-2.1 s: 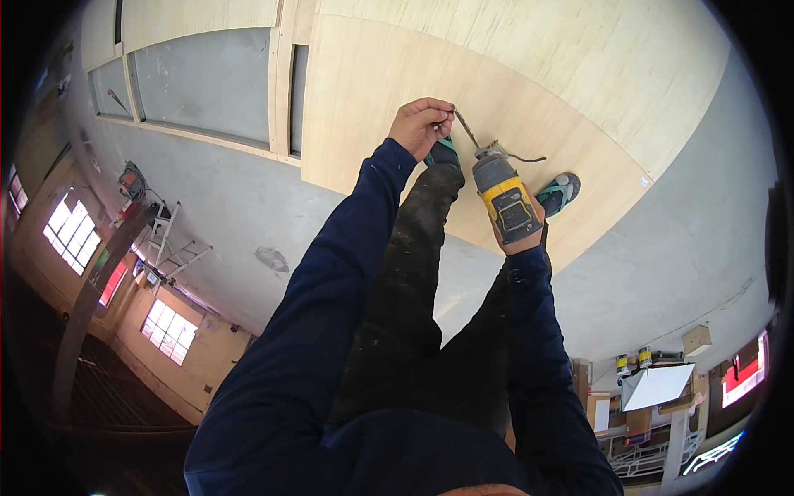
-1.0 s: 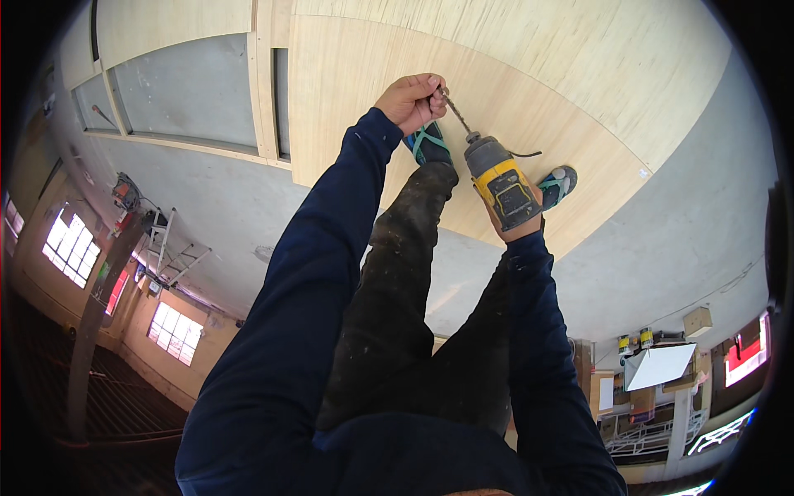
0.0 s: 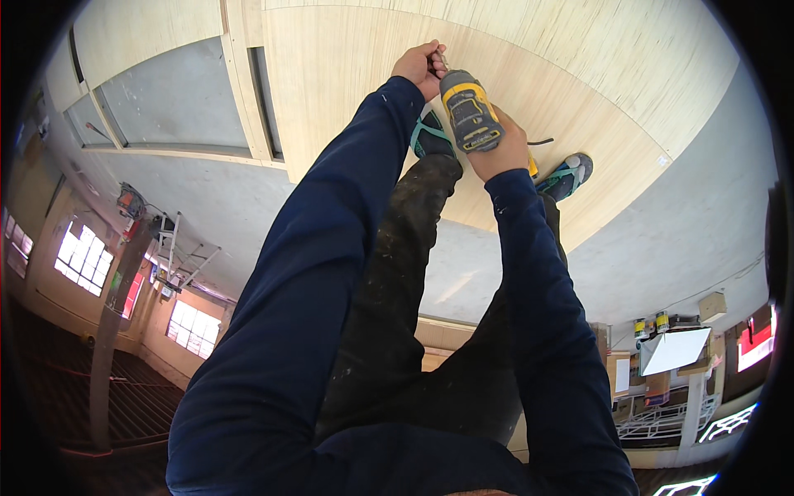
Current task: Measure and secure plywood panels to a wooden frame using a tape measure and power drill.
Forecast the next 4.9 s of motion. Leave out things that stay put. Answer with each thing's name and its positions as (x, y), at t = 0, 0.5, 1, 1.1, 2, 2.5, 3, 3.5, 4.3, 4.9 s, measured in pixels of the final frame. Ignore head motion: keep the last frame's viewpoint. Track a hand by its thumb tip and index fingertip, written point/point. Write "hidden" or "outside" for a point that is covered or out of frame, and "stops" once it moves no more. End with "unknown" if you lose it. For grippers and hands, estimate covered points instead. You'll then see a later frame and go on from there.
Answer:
yellow and black cordless drill: (471, 114) (449, 77) (461, 75) (459, 67) (468, 57) (499, 193) (562, 270) (549, 328) stops
left hand: (434, 41)/(441, 49) (438, 33)/(451, 35) (435, 36)/(447, 48) (440, 33)/(438, 57) (438, 36)/(443, 49) (433, 174)/(435, 167) (479, 204)/(483, 207) (522, 248)/(529, 252) (546, 293)/(543, 295) (557, 293)/(554, 294)
right hand: (466, 133)/(479, 107) (460, 97)/(471, 86) (476, 96)/(481, 86) (472, 91)/(478, 82) (486, 74)/(487, 68) (513, 203)/(512, 188) (562, 281)/(573, 259) (549, 330)/(561, 315) (539, 337)/(548, 328) (541, 331)/(552, 322)

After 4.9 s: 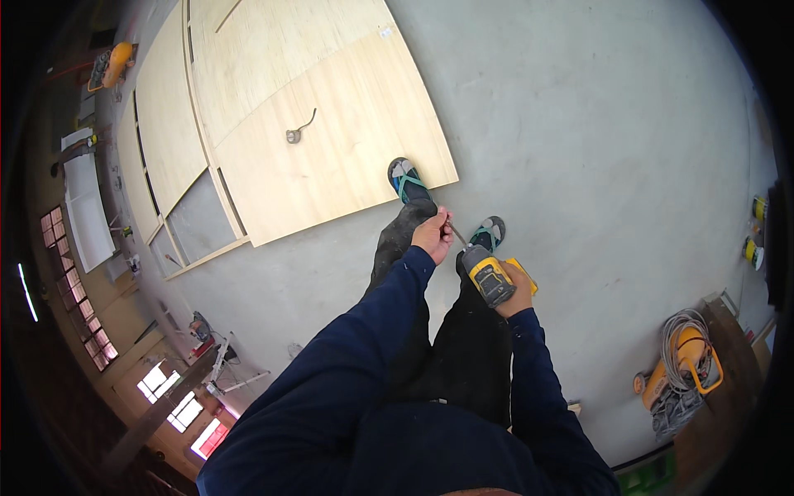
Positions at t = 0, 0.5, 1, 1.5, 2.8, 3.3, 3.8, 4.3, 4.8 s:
yellow and black cordless drill: (490, 277) (478, 284) (472, 284) (483, 285) (356, 319) (285, 303) (263, 284) (249, 286) (250, 290)
left hand: (441, 207)/(448, 215) (422, 214)/(430, 224) (423, 215)/(427, 226) (447, 221)/(458, 227) (343, 291)/(347, 294) (287, 285)/(290, 287) (274, 271)/(275, 273) (269, 273)/(271, 275) (263, 279)/(264, 280)
right hand: (486, 284)/(495, 262) (473, 291)/(479, 270) (467, 295)/(474, 271) (481, 294)/(487, 278) (373, 318)/(366, 300) (299, 300)/(294, 287) (279, 282)/(276, 270) (269, 288)/(265, 273) (271, 291)/(266, 278)

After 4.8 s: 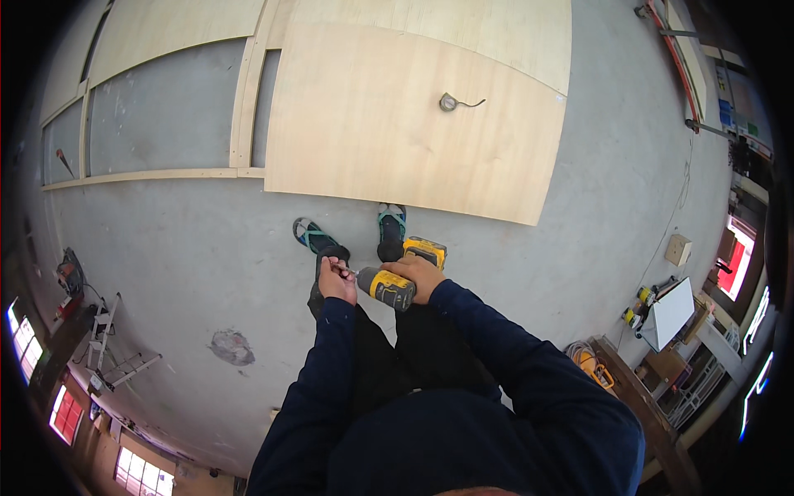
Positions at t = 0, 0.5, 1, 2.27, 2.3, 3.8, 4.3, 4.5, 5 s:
yellow and black cordless drill: (391, 286) (376, 272) (381, 236) (432, 168) stops
silver tape measure with yellow blade: (448, 102) (448, 102) (448, 102) (448, 102) (448, 102) (303, 228) (294, 230) stops
left hand: (324, 258)/(334, 261) (307, 245)/(318, 248) (312, 211)/(323, 212) (344, 174)/(347, 182) (333, 185)/(334, 192) (285, 168)/(283, 162) (286, 160)/(277, 151) (286, 161)/(276, 151) (279, 136)/(274, 140)
right hand: (398, 289)/(386, 267) (385, 275)/(375, 253) (386, 244)/(382, 223) (448, 112)/(461, 94) (447, 104)/(459, 84) (296, 215)/(297, 222) (293, 214)/(291, 221) stops

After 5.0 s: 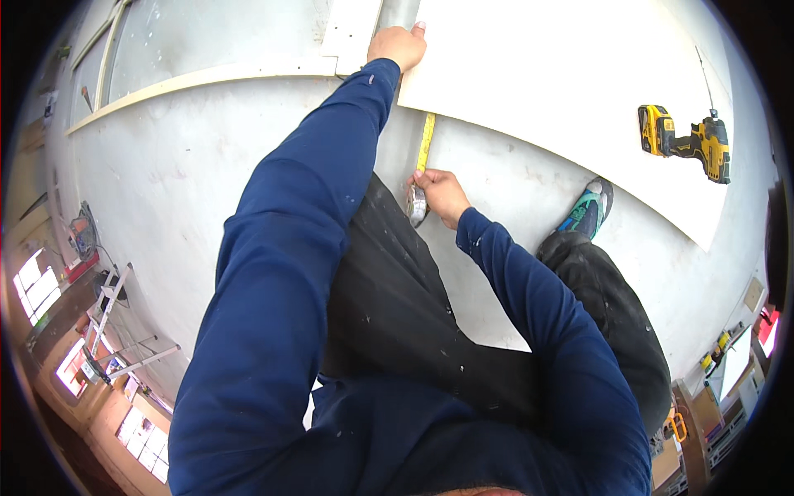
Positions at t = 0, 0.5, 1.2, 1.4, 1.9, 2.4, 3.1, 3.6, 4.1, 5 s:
silver tape measure with yellow blade: (417, 205) (416, 201) (415, 197) (415, 199) (414, 200) (413, 200) (415, 200) (414, 196) (415, 197) (579, 128)

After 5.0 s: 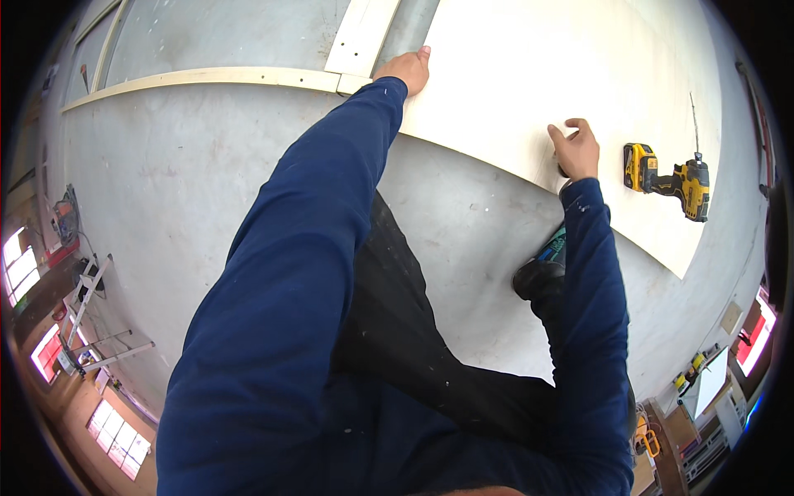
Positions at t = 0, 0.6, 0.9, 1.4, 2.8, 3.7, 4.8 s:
yellow and black cordless drill: (669, 184) (669, 184) (658, 176) (684, 166) (479, 140) (462, 114) (631, 198)
silver tape measure with yellow blade: (563, 167) (583, 154) stops
left hand: (423, 51)/(415, 69) (425, 51)/(410, 55) (404, 60)/(379, 65) (456, 172)/(454, 188) (479, 127)/(436, 148) (464, 107)/(433, 134) (569, 179)/(547, 157)
right hand: (554, 130)/(569, 127) (645, 181)/(655, 211) (641, 166)/(646, 162) (651, 165)/(653, 151) (484, 189)/(488, 168) (473, 157)/(482, 149) (630, 221)/(640, 189)

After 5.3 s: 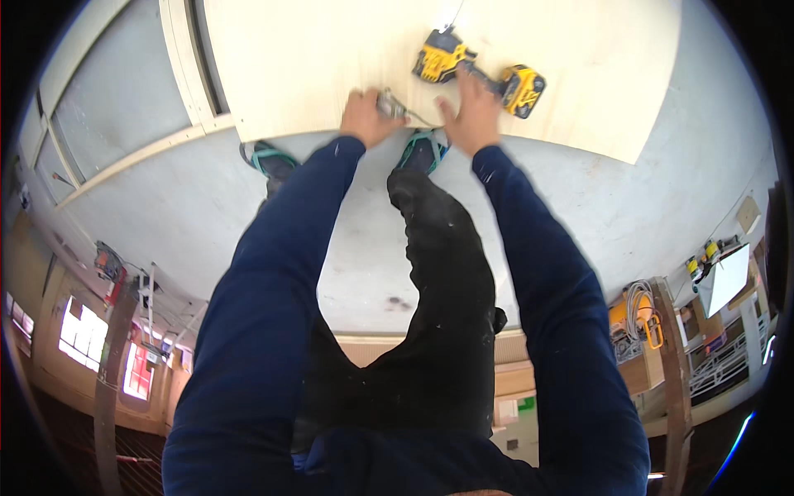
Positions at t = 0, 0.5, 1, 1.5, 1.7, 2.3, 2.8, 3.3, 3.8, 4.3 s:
silver tape measure with yellow blade: (390, 105) (477, 246) (453, 321) (561, 341) (563, 331) (559, 377) (499, 313) (423, 402) (364, 330) (285, 214)
left hand: (398, 121)/(377, 94) (437, 261)/(450, 225) (428, 298)/(409, 301) (546, 245)/(545, 244) (572, 279)/(568, 287) (522, 147)/(530, 163) (489, 253)/(492, 254) (343, 118)/(360, 139) (273, 116)/(290, 126) (210, 232)/(211, 230)
right hand: (446, 96)/(466, 67) (458, 242)/(468, 223) (443, 312)/(454, 282) (543, 310)/(540, 306) (552, 312)/(549, 309) (531, 333)/(529, 332) (492, 288)/(486, 286) (424, 350)/(423, 351) (367, 370)/(366, 367) (283, 188)/(282, 190)

